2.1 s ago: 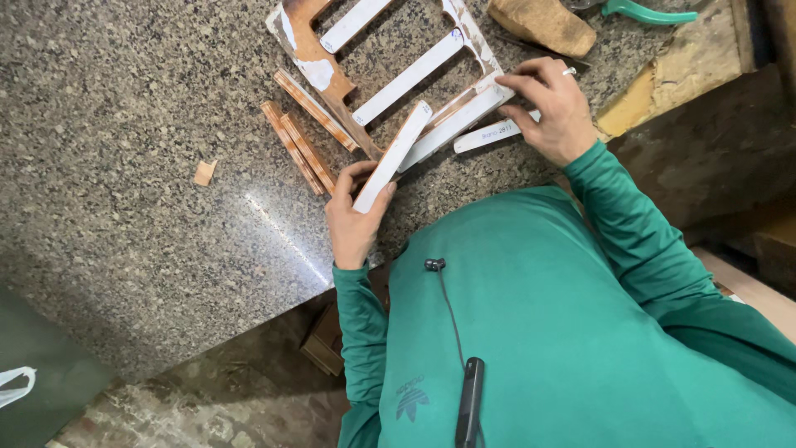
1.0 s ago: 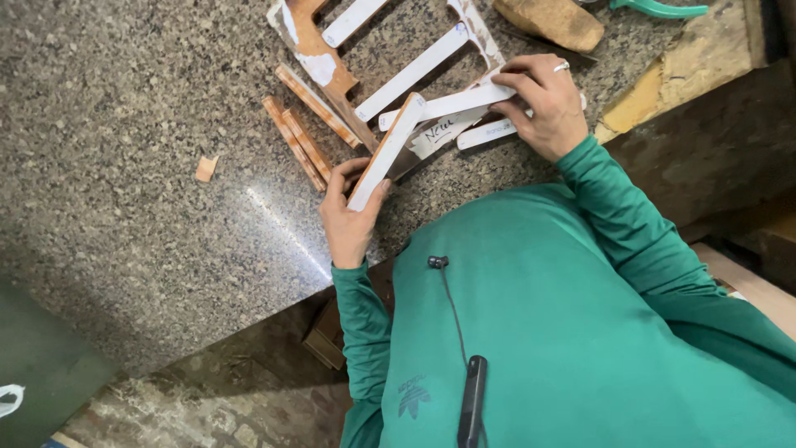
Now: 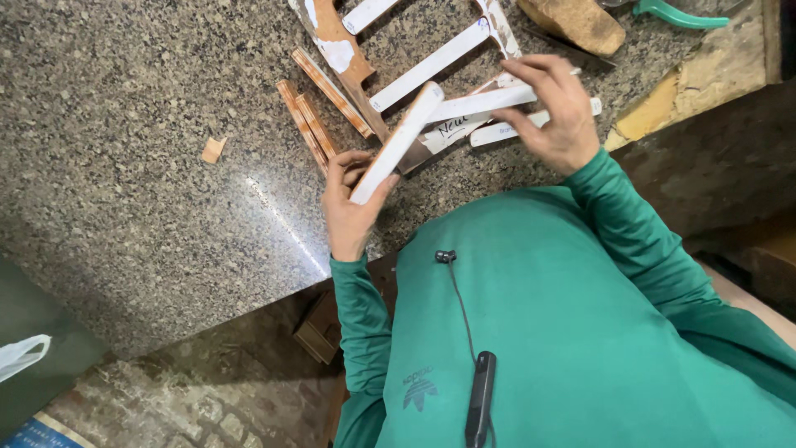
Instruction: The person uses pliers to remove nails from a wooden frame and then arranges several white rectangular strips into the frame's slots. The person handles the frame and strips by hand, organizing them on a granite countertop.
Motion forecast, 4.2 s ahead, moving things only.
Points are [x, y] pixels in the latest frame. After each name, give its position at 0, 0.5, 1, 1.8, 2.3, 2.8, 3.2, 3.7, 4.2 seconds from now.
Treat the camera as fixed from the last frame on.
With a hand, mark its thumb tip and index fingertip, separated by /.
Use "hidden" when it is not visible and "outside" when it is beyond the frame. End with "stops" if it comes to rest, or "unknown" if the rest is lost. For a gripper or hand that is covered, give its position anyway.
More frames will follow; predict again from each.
white-faced wooden strip: [397, 143] [435, 155] [449, 157] [426, 159] [412, 171] stops
white-faced wooden strip: [303, 128] [303, 128] [312, 130] [299, 157] [355, 163] [443, 139] [448, 130] stops
white-faced wooden strip: [320, 137] [320, 137] [323, 142] [296, 154] [300, 158] [304, 152] [314, 154] [371, 150] [408, 163]
left hand: [394, 179]/[366, 156] [393, 184]/[381, 166] [334, 154]/[308, 151] [305, 182]/[283, 182] [341, 188]/[307, 171] [318, 173]/[285, 162] [322, 176]/[293, 168] [364, 178]/[314, 162] [394, 184]/[341, 160]
right hand: [494, 114]/[506, 64] [490, 145]/[485, 115] [500, 150]/[494, 125] [475, 156]/[471, 133] [432, 161]/[426, 111] [488, 137]/[482, 111] [483, 133]/[485, 94] [471, 136]/[470, 95] [454, 153]/[444, 103]

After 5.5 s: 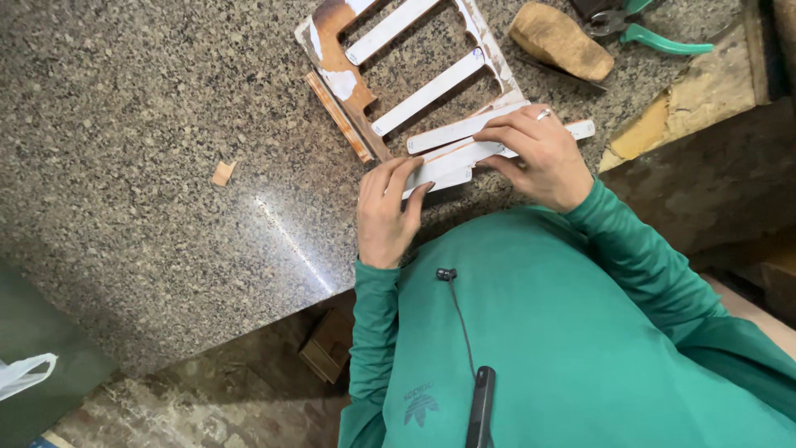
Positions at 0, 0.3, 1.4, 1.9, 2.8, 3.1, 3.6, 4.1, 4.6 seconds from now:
white-faced wooden strip: [453, 149] [453, 149] [453, 149] [453, 149] [453, 149] [453, 149] [453, 149] [430, 136] [283, 183]
white-faced wooden strip: [448, 164] [513, 113] [526, 108] [513, 106] [497, 148] [465, 182] [590, 124] [547, 162] [533, 158]
white-faced wooden strip: [340, 117] [340, 117] [322, 131] [294, 209] [292, 201] stops
left hand: [427, 185]/[414, 159] [364, 143]/[335, 132] [347, 157]/[321, 147] [311, 233]/[289, 227] [410, 186]/[391, 159] [434, 202]/[409, 158] [380, 183]/[373, 164] [408, 149]/[410, 124] [283, 210]/[261, 194]
right hand: [483, 164]/[481, 136] [545, 121]/[558, 98] [562, 117]/[572, 96] [554, 115]/[564, 93] [530, 154]/[539, 132] [501, 179]/[503, 155] [619, 152]/[637, 133] [569, 182]/[585, 168] [561, 177]/[576, 161]

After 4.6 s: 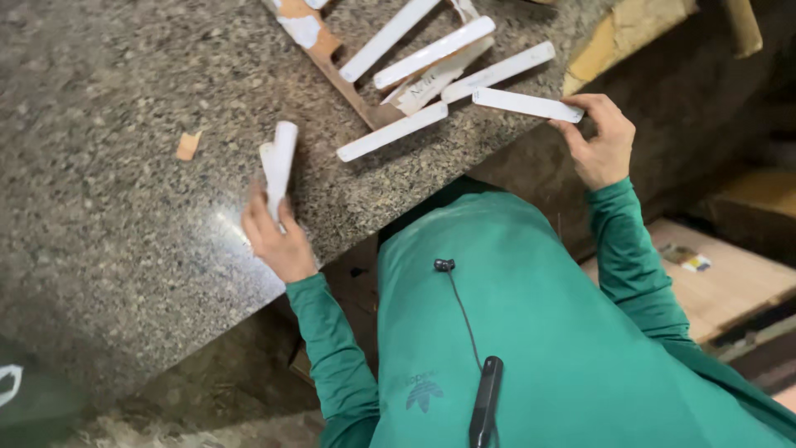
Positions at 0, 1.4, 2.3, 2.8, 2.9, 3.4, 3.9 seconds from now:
white-faced wooden strip: [434, 52] [437, 38] [393, 31] outside outside outside outside
white-faced wooden strip: [281, 168] [314, 170] stops
white-faced wooden strip: [527, 105] outside [540, 21] stops
left hand: [282, 200]/[258, 187] [435, 56]/[435, 21] [396, 43]/outside outside outside [393, 1]/outside [376, 6]/outside
right hand: [555, 121]/[568, 102] outside [573, 23]/outside stops

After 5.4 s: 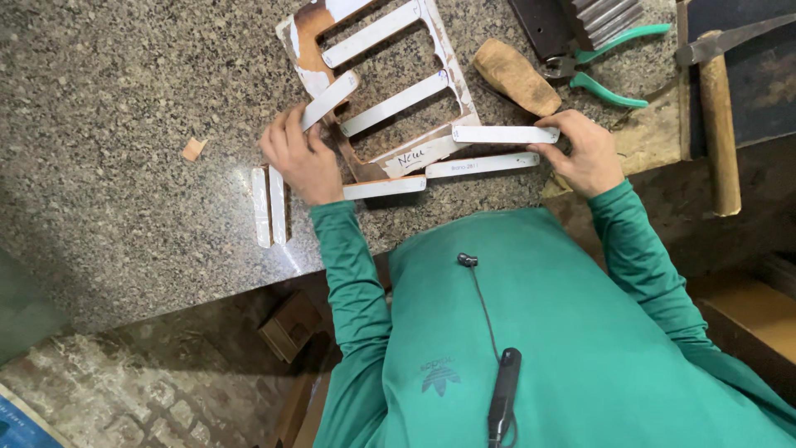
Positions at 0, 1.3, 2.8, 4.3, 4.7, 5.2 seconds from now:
white-faced wooden strip: [316, 111] [327, 114] [305, 202] [424, 186] [438, 194] [428, 199]
white-faced wooden strip: [505, 134] [456, 168] [382, 72] [369, 73] stops
left hand: [314, 127]/[301, 108] [391, 176]/[379, 153] [309, 218]/[291, 209] [411, 187]/[411, 167] [417, 196]/[418, 174] [368, 208]/[360, 184]
right hand: [532, 147]/[542, 125] [489, 164]/[495, 140] [421, 59]/[413, 40] [558, 150]/[565, 131] [497, 203]/[504, 165] [499, 189]/[490, 165]

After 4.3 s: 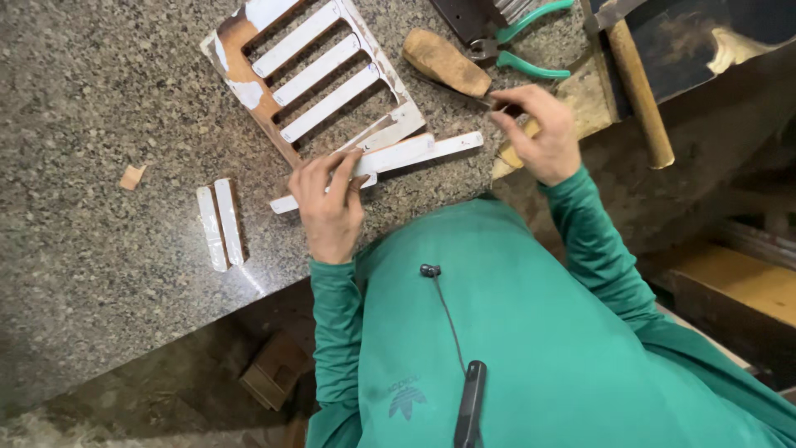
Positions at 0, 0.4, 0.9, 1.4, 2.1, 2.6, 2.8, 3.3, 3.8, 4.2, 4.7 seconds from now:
white-faced wooden strip: [323, 192] [323, 192] [323, 192] [323, 192] [323, 192] [323, 192] [323, 192] [323, 192] [323, 192] [301, 180] [304, 184]
white-faced wooden strip: [369, 163] [383, 166] [376, 170] [360, 181] [315, 202] [273, 224] [258, 237] [256, 221] [242, 227] stops
white wooden strip with blue writing: [430, 152] [430, 152] [430, 152] [430, 152] [430, 152] [430, 152] [430, 152] [430, 152] [421, 145] [424, 143] [431, 129]
left hand: [360, 173]/[355, 149] [366, 180]/[362, 154] [320, 200]/[306, 174] [321, 211]/[299, 191] [280, 214]/[267, 190] [260, 221]/[243, 204] [269, 221]/[224, 217] [268, 217]/[248, 216] [278, 214]/[240, 203] [284, 213]/[266, 202] [275, 196]/[258, 176]
right hand: [492, 114]/[494, 94] [444, 172]/[441, 129] [445, 159]/[430, 135] [430, 163]/[412, 139] [392, 211]/[372, 193] [387, 199]/[376, 181] [398, 185]/[392, 171] [414, 174]/[409, 164] [430, 160]/[428, 146] [442, 152]/[432, 132] [446, 146]/[448, 121]

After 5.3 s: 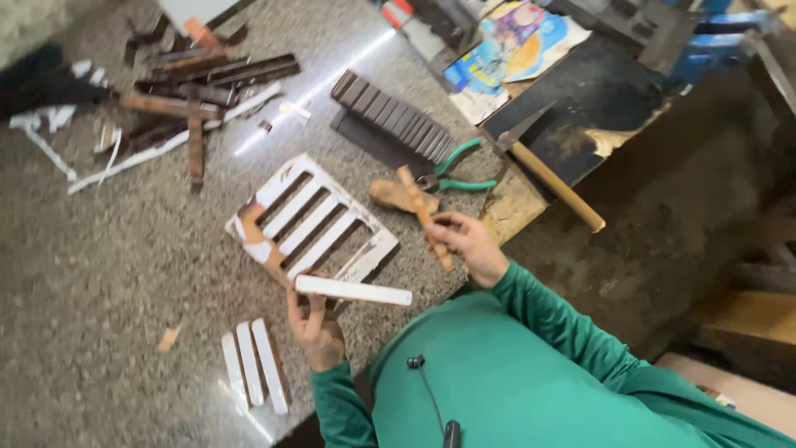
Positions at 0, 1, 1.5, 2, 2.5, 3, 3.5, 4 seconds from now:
white-faced wooden strip: [353, 291] [362, 288] [359, 293] [356, 304] [345, 314] [349, 328] [263, 378] [349, 299]
white wooden strip with blue writing: [425, 218] [385, 280] [385, 283] [383, 283] [377, 295] [386, 308] [415, 274] [422, 270]
left hand: [312, 289]/[307, 271] [345, 280]/[342, 256] [345, 284]/[339, 257] [342, 291]/[336, 263] [344, 298]/[338, 273] [358, 319]/[351, 297] [285, 353]/[276, 343] [373, 272]/[357, 261]
right hand: [434, 228]/[427, 221] [405, 301]/[399, 274] [399, 299]/[394, 278] [399, 298]/[396, 278] [391, 320]/[385, 290] [400, 325]/[388, 302] [429, 273]/[398, 263] [418, 288]/[412, 259]

